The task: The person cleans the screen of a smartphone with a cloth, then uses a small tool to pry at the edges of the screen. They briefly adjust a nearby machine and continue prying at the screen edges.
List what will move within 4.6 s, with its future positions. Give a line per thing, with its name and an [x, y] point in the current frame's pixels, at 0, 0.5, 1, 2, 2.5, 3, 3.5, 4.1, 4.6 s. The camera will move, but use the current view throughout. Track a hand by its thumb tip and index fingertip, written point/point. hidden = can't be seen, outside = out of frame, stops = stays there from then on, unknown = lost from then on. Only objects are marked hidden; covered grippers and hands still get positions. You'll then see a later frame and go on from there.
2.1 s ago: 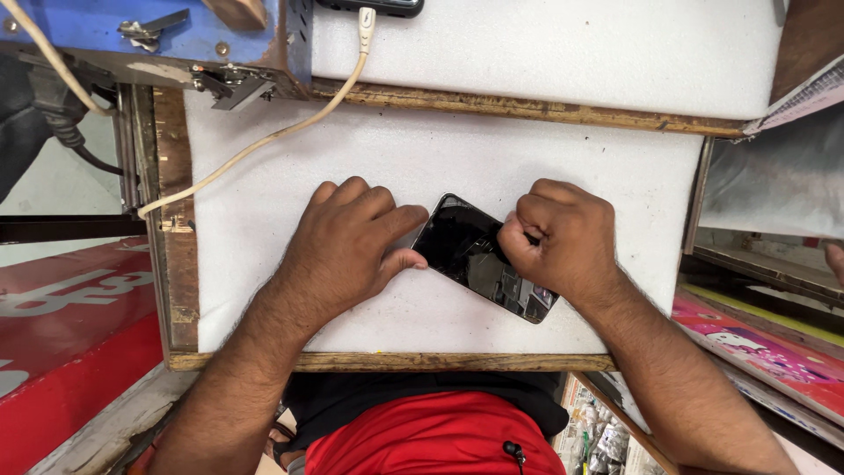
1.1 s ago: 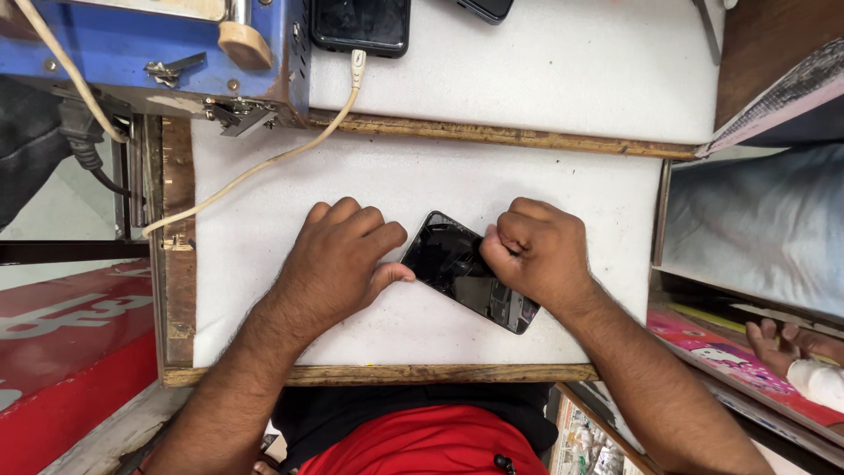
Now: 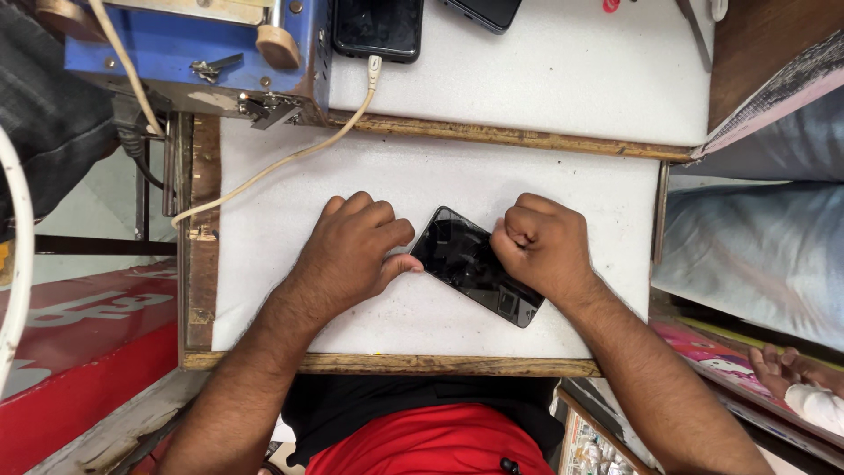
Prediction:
smartphone with cracked screen and white marble back: [477, 267] [477, 263] [479, 267] [481, 279] [487, 271] [481, 278] [420, 184] outside outside
left hand: [417, 276]/[407, 242] [428, 197]/[419, 179] [433, 176]/[432, 169] [487, 175]/[481, 164] [473, 298]/[494, 226] [474, 324]/[510, 263] [432, 253]/[374, 106] outside [494, 330]/[516, 294]
right hand: [504, 222]/[526, 246] [491, 221]/[510, 241] [493, 233]/[517, 249] [565, 179]/[574, 196] [653, 208]/[676, 171] [490, 321]/[523, 239] [451, 337]/[491, 219] [533, 300]/[530, 267] [537, 348]/[526, 276]

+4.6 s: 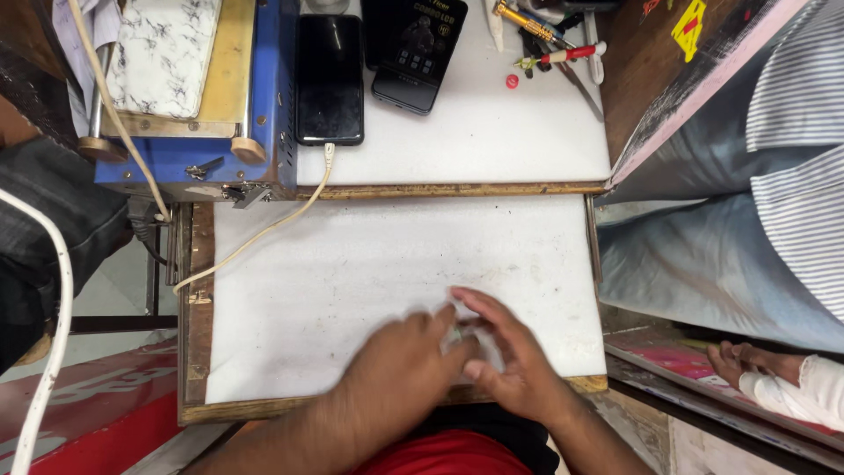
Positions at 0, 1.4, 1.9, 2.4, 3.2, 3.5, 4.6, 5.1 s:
smartphone with cracked screen and white marble back: [165, 46] [165, 46] [165, 46] [153, 12] [173, 11] [164, 7] [195, 31] [175, 15]
small green and white wire spool: hidden [284, 339] [303, 284] stops
left hand: [443, 359]/[457, 325] [293, 334]/[290, 320] [287, 225]/[274, 191] [217, 48]/outside [235, 52]/[195, 2] [228, 50]/[182, 0] [243, 25]/outside [228, 14]/outside
right hand: [471, 366]/[459, 307] [476, 287]/[468, 304] [438, 288]/[435, 292] [439, 287]/[437, 288] [436, 286]/[435, 286] [436, 287]/[436, 285] [439, 284]/[442, 282] [438, 279]/[437, 279]

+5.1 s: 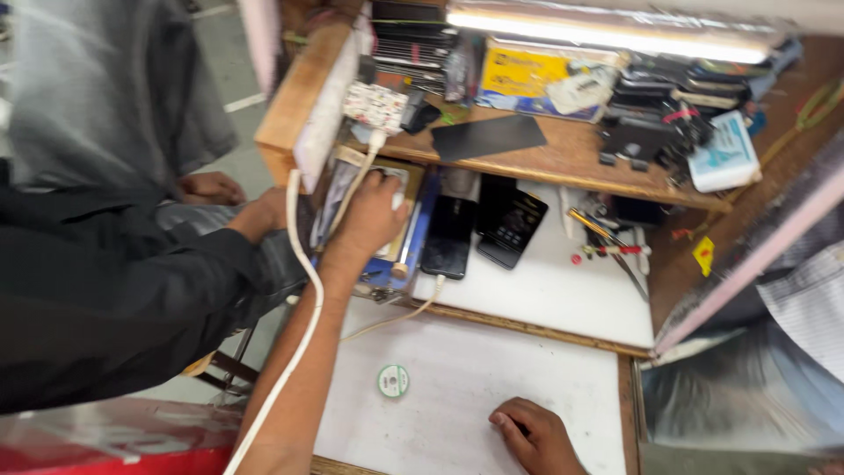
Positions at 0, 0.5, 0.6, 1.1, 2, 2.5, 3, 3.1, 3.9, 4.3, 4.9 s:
right hand: [500, 418]/[499, 419] [541, 409]/[524, 425] [553, 406]/[535, 424] [554, 412]/[536, 429] [540, 408]/[524, 424] [533, 414]/[518, 430] [531, 417]/[516, 431] [531, 418]/[517, 433] [523, 421]/[512, 433] [521, 424]/[510, 432] [514, 365]/[508, 346]

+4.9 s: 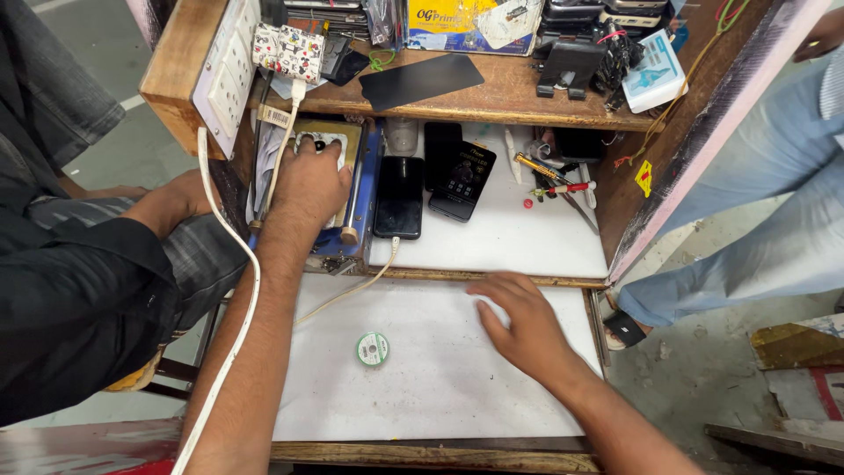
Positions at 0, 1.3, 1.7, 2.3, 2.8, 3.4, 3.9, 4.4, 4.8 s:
yellow perforated silicone mat: [351, 158] [547, 192] [578, 206] stops
left hand: [346, 173]/[334, 147] [331, 192]/[319, 172] [340, 163]/[335, 140] [338, 164]/[331, 151] [308, 153]/[306, 126] [323, 134]/[307, 124] [340, 182]/[327, 155] stops
right hand: [477, 308]/[468, 291] [566, 179]/[576, 177] [528, 271]/[527, 253] [491, 297]/[488, 288] stops

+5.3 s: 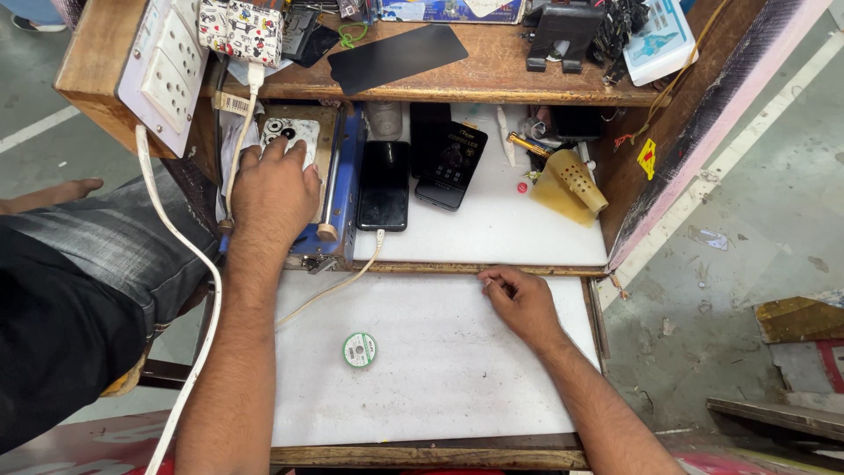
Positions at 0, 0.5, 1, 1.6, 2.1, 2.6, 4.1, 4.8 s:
smartphone with cracked screen and white marble back: [285, 165] [284, 166] [285, 167] [285, 169] [285, 168] [283, 167] [279, 183] [282, 179]
left hand: [313, 173]/[298, 145] [312, 173]/[297, 147] [312, 175]/[297, 148] [313, 177]/[298, 151] [313, 177]/[299, 150] [318, 203]/[294, 159] [307, 172]/[296, 147] [310, 231]/[294, 199]

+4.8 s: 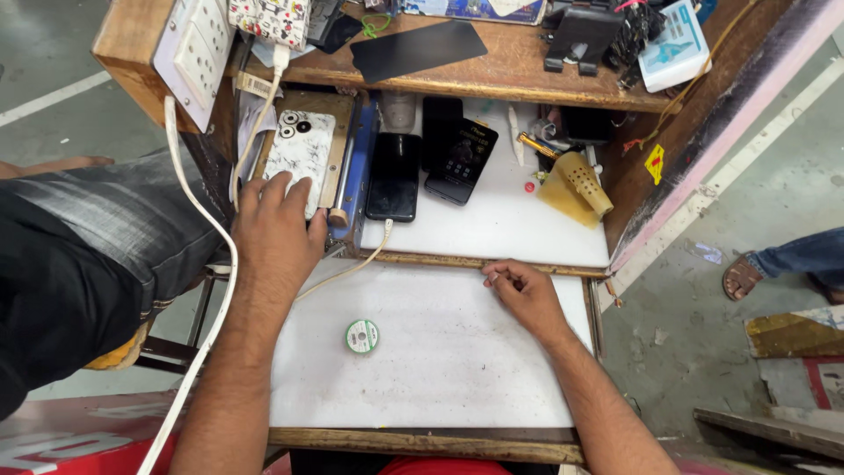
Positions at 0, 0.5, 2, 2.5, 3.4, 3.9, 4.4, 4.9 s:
smartphone with cracked screen and white marble back: [297, 161] [339, 223] [476, 345] [476, 345] [470, 345] [470, 352] stops
small green and white wire spool: [361, 336] [361, 336] [373, 371] [387, 352] [405, 327] [400, 330] stops
left hand: [322, 215]/[307, 182] [288, 271]/[317, 249] [375, 389]/[387, 362] [387, 359]/[403, 343] [417, 352]/[431, 315] [416, 347]/[423, 323] [416, 351]/[422, 327] [414, 353]/[422, 329]
right hand: [494, 277]/[485, 271] [436, 292]/[420, 274] [520, 396]/[513, 419] [622, 300]/[613, 319] [470, 329]/[462, 312] [464, 335]/[456, 320] stops

